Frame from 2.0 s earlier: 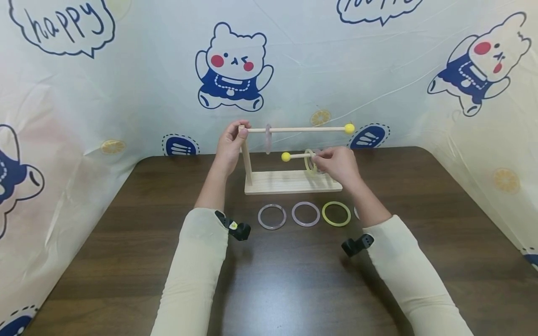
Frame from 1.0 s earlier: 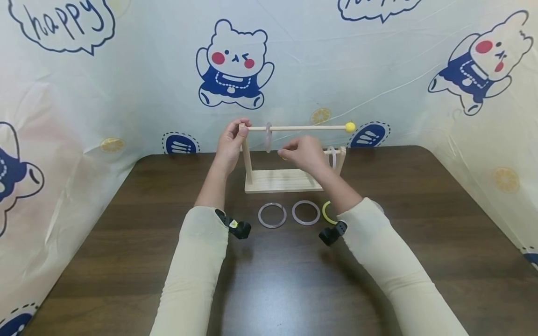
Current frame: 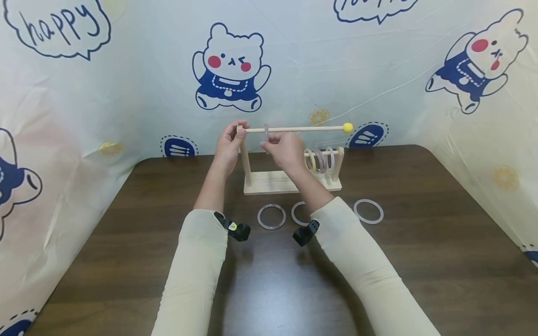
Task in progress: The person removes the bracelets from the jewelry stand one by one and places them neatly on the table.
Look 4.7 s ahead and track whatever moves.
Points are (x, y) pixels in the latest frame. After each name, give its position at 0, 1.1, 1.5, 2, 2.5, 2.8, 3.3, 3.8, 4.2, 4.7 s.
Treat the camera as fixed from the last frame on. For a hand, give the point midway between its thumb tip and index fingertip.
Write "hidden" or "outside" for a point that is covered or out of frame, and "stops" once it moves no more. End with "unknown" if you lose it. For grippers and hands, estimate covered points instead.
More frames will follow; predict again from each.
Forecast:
translucent lilac bracelet: (267, 137) (271, 135) (273, 134) (279, 132) (286, 132) (288, 132) (296, 132) (301, 132) (305, 132) (312, 131)
right hand: (255, 142) (262, 138) (265, 136) (270, 135) (277, 135) (280, 135) (286, 135) (291, 135) (296, 135) (303, 133)

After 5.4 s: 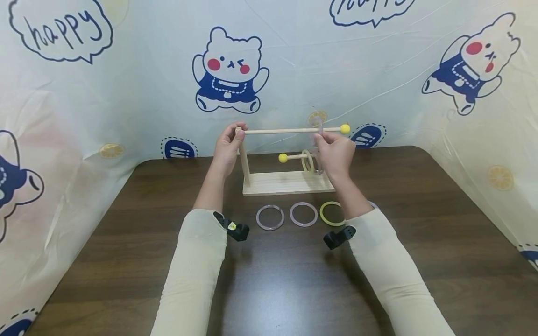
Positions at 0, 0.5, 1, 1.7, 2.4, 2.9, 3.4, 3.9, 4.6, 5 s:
translucent lilac bracelet: (319, 132) (325, 131) (334, 130) (344, 132) (357, 136) (364, 139) (368, 145) (375, 160) (382, 182) (390, 195)
right hand: (309, 133) (316, 132) (324, 133) (338, 132) (353, 134) (365, 138) (373, 144) (382, 156) (390, 177) (394, 190)

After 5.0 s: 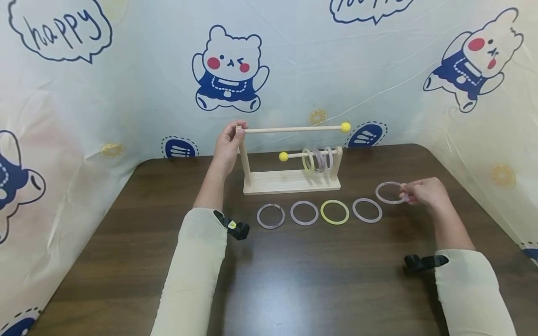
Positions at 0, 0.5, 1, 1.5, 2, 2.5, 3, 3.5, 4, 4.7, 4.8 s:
translucent lilac bracelet: (391, 193) (399, 205) (402, 207) stops
right hand: (396, 188) (402, 202) (410, 209) (409, 212) (409, 213) (408, 208) (389, 198) (371, 193) (346, 185) (312, 167) (306, 165)

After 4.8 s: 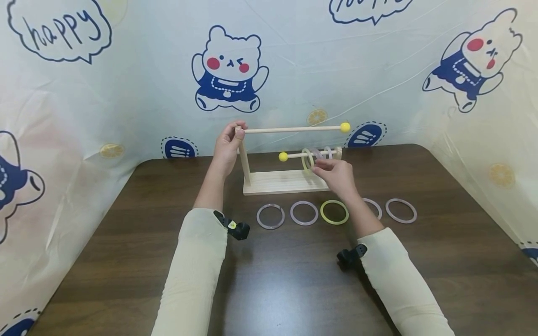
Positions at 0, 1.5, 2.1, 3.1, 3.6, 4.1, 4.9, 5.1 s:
pale yellow bracelet: (308, 161) (302, 161) (299, 160) (290, 160) (283, 161) (280, 168) (273, 195) (272, 202)
right hand: (306, 165) (297, 164) (294, 164) (286, 161) (282, 163) (281, 167) (275, 189) (274, 194)

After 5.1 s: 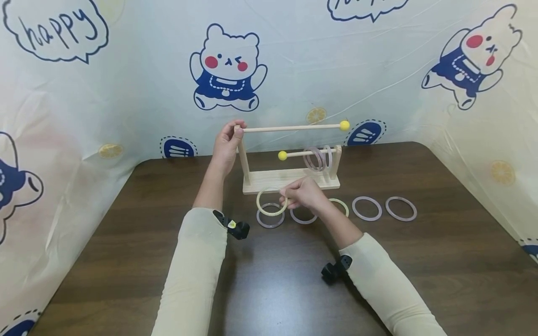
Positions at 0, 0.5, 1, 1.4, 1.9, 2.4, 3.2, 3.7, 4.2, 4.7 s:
pale yellow bracelet: (272, 202) (270, 216) (269, 232) (270, 240) (271, 247) stops
right hand: (273, 193) (269, 205) (266, 220) (267, 228) (266, 234) (268, 237) (269, 237) (266, 226) (277, 194) (297, 168)

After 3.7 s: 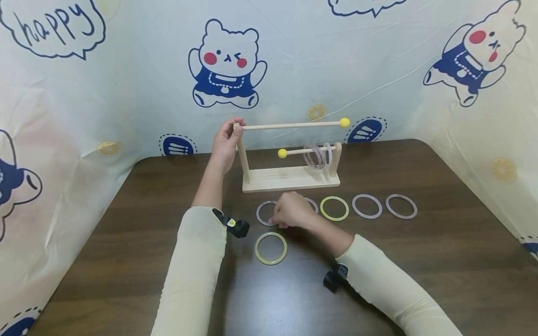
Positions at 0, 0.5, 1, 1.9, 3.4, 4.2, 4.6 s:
translucent grayish-pink bracelet: (313, 157) (313, 157) (313, 157) (313, 157) (307, 158) (300, 157) (296, 157)
right hand: (266, 224) (276, 192) (296, 166) (310, 157) (304, 160) (296, 160) (293, 160)

